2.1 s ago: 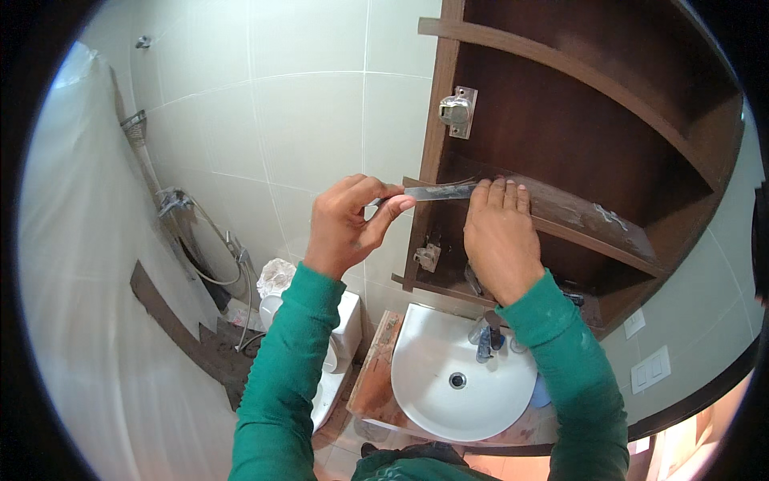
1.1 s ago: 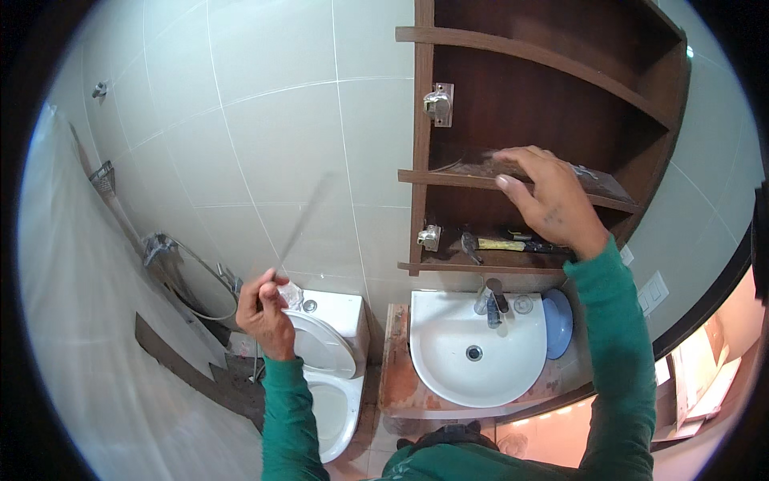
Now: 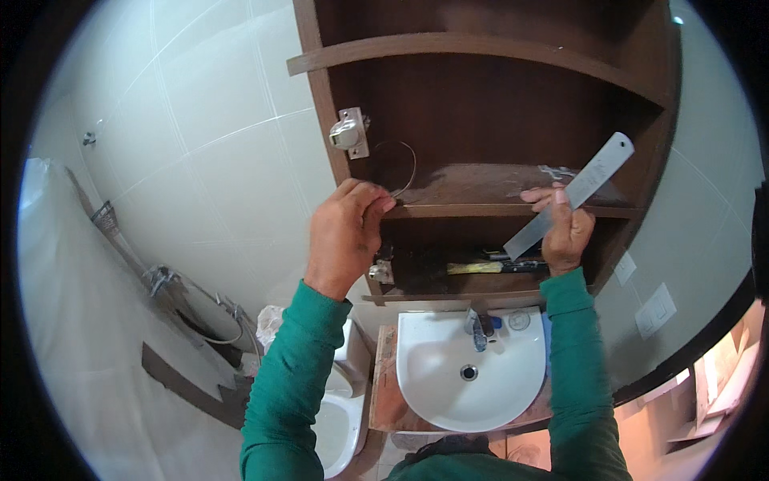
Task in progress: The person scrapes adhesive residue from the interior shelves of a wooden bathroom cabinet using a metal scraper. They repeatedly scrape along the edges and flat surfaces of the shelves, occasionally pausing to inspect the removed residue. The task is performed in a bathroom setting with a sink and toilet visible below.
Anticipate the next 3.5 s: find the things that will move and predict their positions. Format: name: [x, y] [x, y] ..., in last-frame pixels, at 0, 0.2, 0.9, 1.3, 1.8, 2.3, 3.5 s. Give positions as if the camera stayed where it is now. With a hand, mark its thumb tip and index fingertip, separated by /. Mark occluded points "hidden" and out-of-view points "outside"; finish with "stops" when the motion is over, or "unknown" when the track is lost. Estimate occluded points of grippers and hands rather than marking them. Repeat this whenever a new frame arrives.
thin curled brown trim shaving: [413, 161] [387, 177] [148, 148] hidden hidden hidden hidden
left hand: [384, 203]/[381, 193] [357, 207]/[359, 200] [162, 191]/[168, 178] [316, 407]/[317, 413] [364, 385]/[364, 374] [408, 211]/[404, 198] [364, 209]/[341, 191]
right hand: [559, 192]/[537, 207] [563, 191]/[540, 201] [570, 179]/[538, 191] [570, 178]/[540, 195] [563, 176]/[535, 193] [557, 178]/[534, 194] [573, 170]/[544, 189]

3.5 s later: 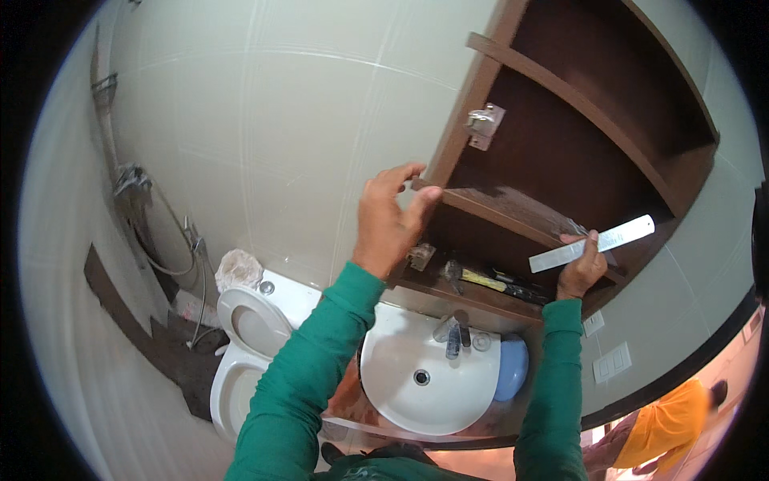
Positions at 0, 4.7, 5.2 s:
flat steel ruler scraper: [592, 244] hidden [690, 447]
right hand: [598, 232]/[568, 238] [691, 409]/[693, 409] [690, 437]/[695, 432]

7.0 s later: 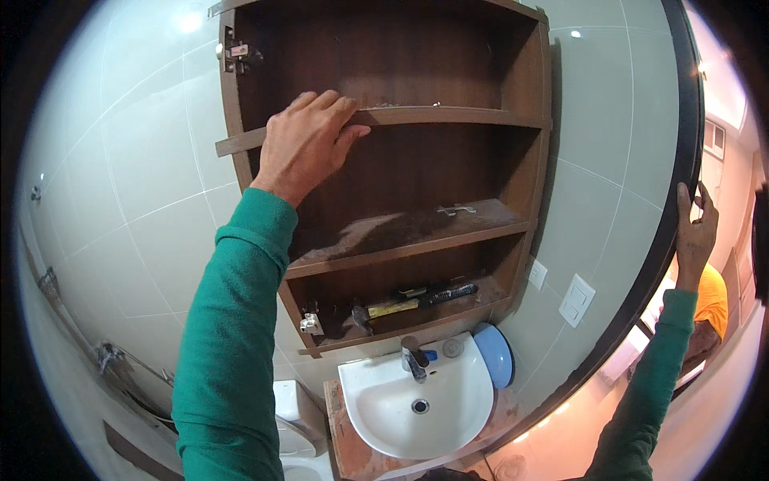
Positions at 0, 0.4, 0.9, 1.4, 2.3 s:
left hand: [364, 129]/[350, 107] [373, 133]/[350, 99] [499, 121]/[493, 106] [496, 121]/[490, 109] [398, 130]/[398, 106]

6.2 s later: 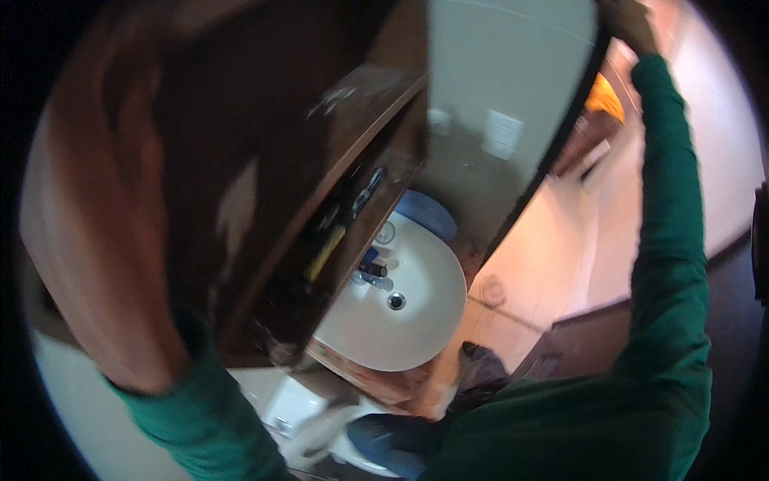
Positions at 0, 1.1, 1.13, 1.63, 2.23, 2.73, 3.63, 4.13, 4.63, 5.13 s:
flat steel ruler scraper: hidden [563, 7] [563, 6] [575, 10] hidden outside [219, 106] [223, 100] [200, 162] [206, 139]
right hand: outside [547, 2]/[600, 10] [546, 3]/[600, 10] [563, 6]/[604, 20] unknown

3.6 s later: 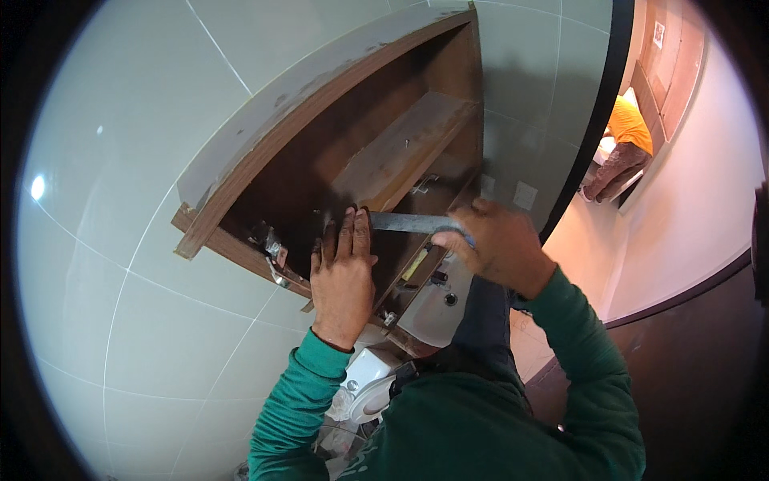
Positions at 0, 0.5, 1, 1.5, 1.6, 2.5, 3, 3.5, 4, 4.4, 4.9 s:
flat steel ruler scraper: [418, 224] [419, 221] [410, 239] [407, 229] [407, 223] [406, 218] [401, 200] [404, 200] [402, 193] [408, 199] [411, 189]
left hand: [372, 257]/[365, 210] [355, 251]/[353, 209] [353, 254]/[347, 218] [351, 252]/[342, 221] [351, 252]/[341, 220] [352, 246]/[341, 217] [356, 242]/[343, 207] [354, 233]/[345, 202] [363, 231]/[348, 205] [367, 232]/[359, 197] [368, 222]/[363, 190]
right hand: [444, 240]/[459, 214] [469, 205]/[440, 206] [453, 224]/[427, 228] [453, 206]/[435, 210] [447, 195]/[432, 199] [449, 182]/[429, 199] [445, 167]/[428, 184] [453, 176]/[432, 185] [450, 154]/[426, 172] [456, 170]/[437, 203] [460, 159]/[433, 186]

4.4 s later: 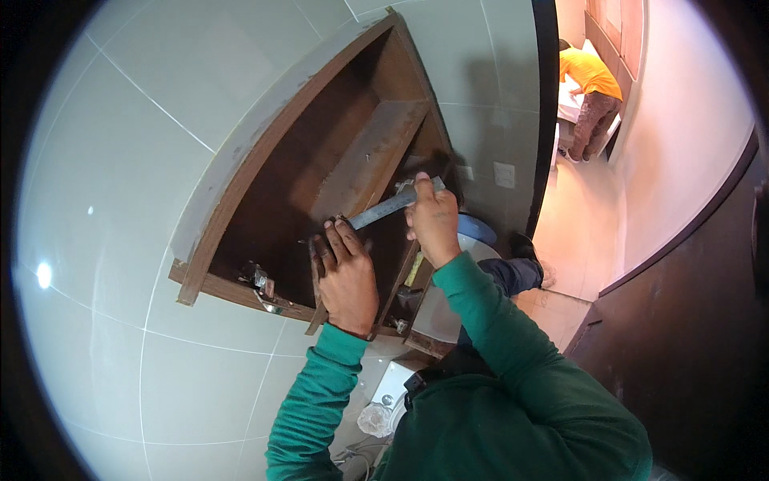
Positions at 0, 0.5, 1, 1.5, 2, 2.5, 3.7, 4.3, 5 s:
flat steel ruler scraper: [382, 210] [384, 200] [376, 187] [389, 197] [388, 186] [382, 185] [391, 170] [405, 161] [397, 154]
left hand: [352, 250]/[336, 220] [352, 241]/[339, 213] [387, 229]/[336, 200] [379, 228]/[330, 201] [375, 228]/[347, 194] [362, 221]/[346, 195] [374, 196]/[357, 175] [397, 198]/[368, 164] [385, 172]/[366, 153]
right hand: [420, 171]/[411, 206] [422, 159]/[405, 192] [413, 152]/[403, 184] [434, 158]/[423, 195] [434, 149]/[417, 185] [422, 136]/[405, 165] [430, 131]/[417, 157] [441, 130]/[431, 155] [428, 116]/[423, 131]

